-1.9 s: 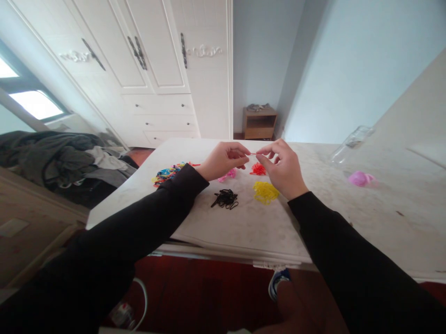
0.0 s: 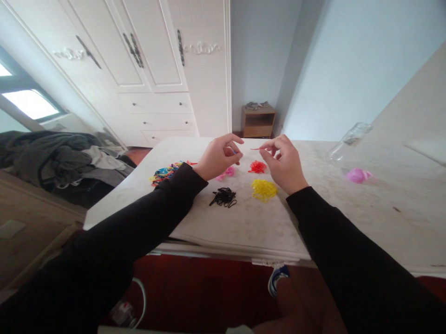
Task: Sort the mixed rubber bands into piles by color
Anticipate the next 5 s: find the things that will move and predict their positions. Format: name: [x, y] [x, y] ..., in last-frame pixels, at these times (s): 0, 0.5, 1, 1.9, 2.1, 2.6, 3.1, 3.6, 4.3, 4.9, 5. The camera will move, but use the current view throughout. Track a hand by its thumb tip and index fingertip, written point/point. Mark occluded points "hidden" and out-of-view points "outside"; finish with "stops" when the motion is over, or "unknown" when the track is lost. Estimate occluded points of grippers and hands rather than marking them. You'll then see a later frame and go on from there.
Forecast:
red rubber band: [256, 148] [261, 158] hidden hidden hidden hidden hidden hidden hidden hidden hidden
yellow rubber band: hidden hidden hidden hidden hidden hidden hidden [181, 162] [180, 164] [250, 155] [254, 155]
left hand: [244, 157]/[243, 146] [239, 155]/[240, 146] [239, 156]/[240, 147] [177, 157]/[175, 158] [180, 168]/[181, 164] [176, 160]/[174, 163] [182, 171]/[181, 167] [177, 160]/[173, 161] [181, 161]/[179, 159] [255, 155]/[253, 153] [256, 156]/[255, 153]
right hand: [262, 151]/[262, 152] [266, 158]/[266, 160] [270, 161]/[272, 165] [270, 160]/[271, 164] [271, 161]/[271, 164] [270, 162]/[270, 167] [269, 164]/[269, 168] [268, 164]/[269, 169] [267, 164]/[269, 169] [267, 155]/[266, 159] [263, 156]/[262, 159]

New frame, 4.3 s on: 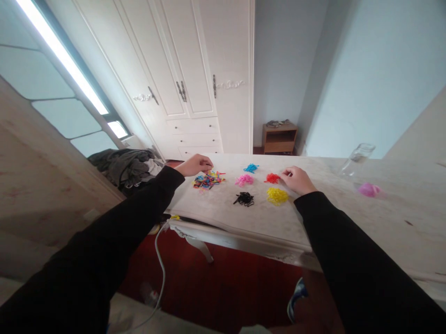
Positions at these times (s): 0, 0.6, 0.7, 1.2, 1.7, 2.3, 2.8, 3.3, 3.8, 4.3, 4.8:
yellow rubber band: [213, 173] [266, 168] [269, 167] [270, 169] [272, 170] stops
left hand: [215, 170]/[212, 169] [270, 167]/[268, 166] [270, 168]/[270, 166] [267, 169]/[268, 168] [268, 170]/[269, 169] [269, 171]/[271, 171] [271, 173]/[272, 172] [272, 175]/[274, 174] [271, 170]/[269, 169] stops
right hand: [281, 176]/[283, 180] [280, 168]/[279, 171] [277, 169]/[276, 171] [272, 171]/[271, 173] [279, 171]/[279, 173] [280, 181]/[284, 184] [276, 181]/[282, 185] [275, 173]/[278, 177] [268, 175]/[273, 177] [279, 180]/[282, 183] [277, 172]/[280, 174]

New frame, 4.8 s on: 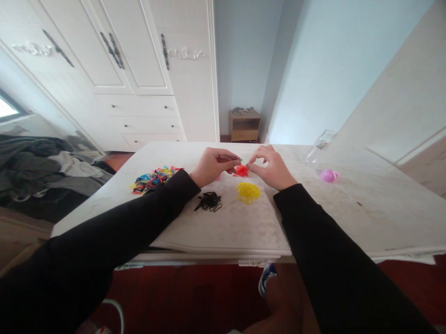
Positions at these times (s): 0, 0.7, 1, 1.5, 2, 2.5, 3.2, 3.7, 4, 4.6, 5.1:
yellow rubber band: [243, 164] [244, 164] [239, 167] [239, 167] [239, 163] [221, 190] [222, 183] [233, 175] [235, 169] stops
black rubber band: hidden hidden hidden hidden [238, 162] [219, 195] hidden hidden hidden hidden hidden
blue rubber band: hidden hidden hidden hidden hidden hidden [220, 183] [232, 172] [233, 165] [215, 153] hidden
left hand: [245, 163]/[240, 162] [245, 168]/[242, 166] [247, 173]/[241, 173] [243, 173]/[242, 173] [242, 166]/[241, 168] [221, 199]/[223, 195] [218, 194]/[224, 187] [235, 182]/[237, 173] [233, 168]/[229, 167] [215, 155]/[213, 154] [233, 169]/[233, 166]
right hand: [247, 165]/[251, 167] [245, 162]/[247, 165] [235, 169]/[240, 168] [236, 166]/[240, 168] [239, 162]/[241, 164] [246, 157]/[247, 165] [243, 162]/[246, 170] [233, 177]/[236, 178] [238, 172]/[239, 175] [241, 170]/[242, 172] [240, 169]/[240, 171]

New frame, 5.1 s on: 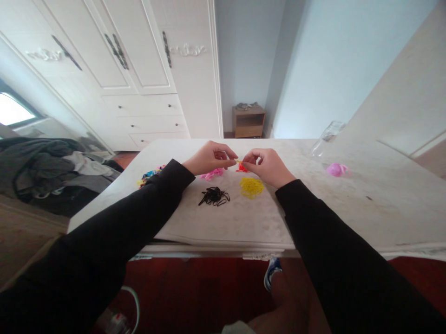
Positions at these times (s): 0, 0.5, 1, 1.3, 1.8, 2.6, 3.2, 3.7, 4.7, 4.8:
yellow rubber band: [239, 161] [242, 157] [241, 158] [245, 163] [251, 177] hidden hidden hidden hidden hidden
left hand: [236, 164]/[236, 161] [233, 161]/[230, 162] [236, 161]/[234, 161] [234, 159]/[233, 159] [235, 160]/[233, 160] [216, 140]/[214, 143] [156, 176]/[155, 172] [153, 167]/[150, 167] [157, 171]/[155, 167] [156, 170]/[155, 165]
right hand: [243, 164]/[243, 166] [255, 155]/[255, 157] [247, 159]/[249, 161] [251, 163]/[251, 165] [256, 173]/[259, 177] [259, 159]/[267, 171] [258, 157]/[264, 172] stops

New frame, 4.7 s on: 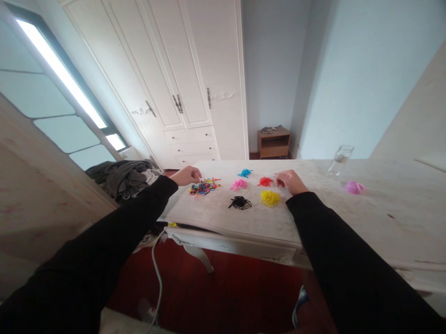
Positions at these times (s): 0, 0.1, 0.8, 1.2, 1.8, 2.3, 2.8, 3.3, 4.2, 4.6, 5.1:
yellow rubber band: hidden hidden hidden hidden [254, 173] [256, 177] [257, 175] [257, 171] [258, 173] [258, 174] [262, 167]
left hand: [201, 183]/[200, 180] [200, 182]/[200, 179] [242, 174]/[239, 167] [251, 170]/[252, 162] [254, 174]/[255, 173] [256, 177]/[254, 177] [258, 177]/[255, 177] [254, 172]/[255, 173] [256, 176]/[257, 171] [256, 174]/[256, 176] [254, 174]/[251, 177]
right hand: [273, 174]/[279, 186] [273, 175]/[279, 187] [274, 173]/[279, 184] [271, 172]/[276, 180] [253, 176]/[257, 175] [255, 179]/[255, 180] [257, 175]/[258, 179] [259, 172]/[260, 176] [259, 171]/[261, 176] [259, 172]/[261, 178] [274, 159]/[274, 164]

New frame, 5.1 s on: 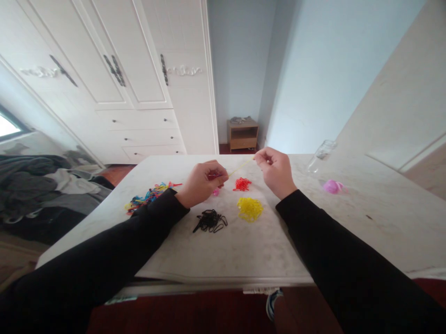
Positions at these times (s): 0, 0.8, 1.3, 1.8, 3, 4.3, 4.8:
yellow rubber band: [240, 168] [247, 193] hidden hidden hidden hidden hidden
left hand: [229, 177]/[226, 182] [235, 182]/[229, 180] [237, 181]/[230, 181] [236, 183]/[231, 182] [237, 185]/[236, 185] [237, 182]/[232, 178] [235, 181]/[231, 181]
right hand: [255, 157]/[255, 164] [248, 187]/[252, 192] [245, 192]/[254, 196] [231, 189]/[233, 190] [235, 186]/[240, 189] [237, 179]/[239, 180] [237, 179]/[239, 180]

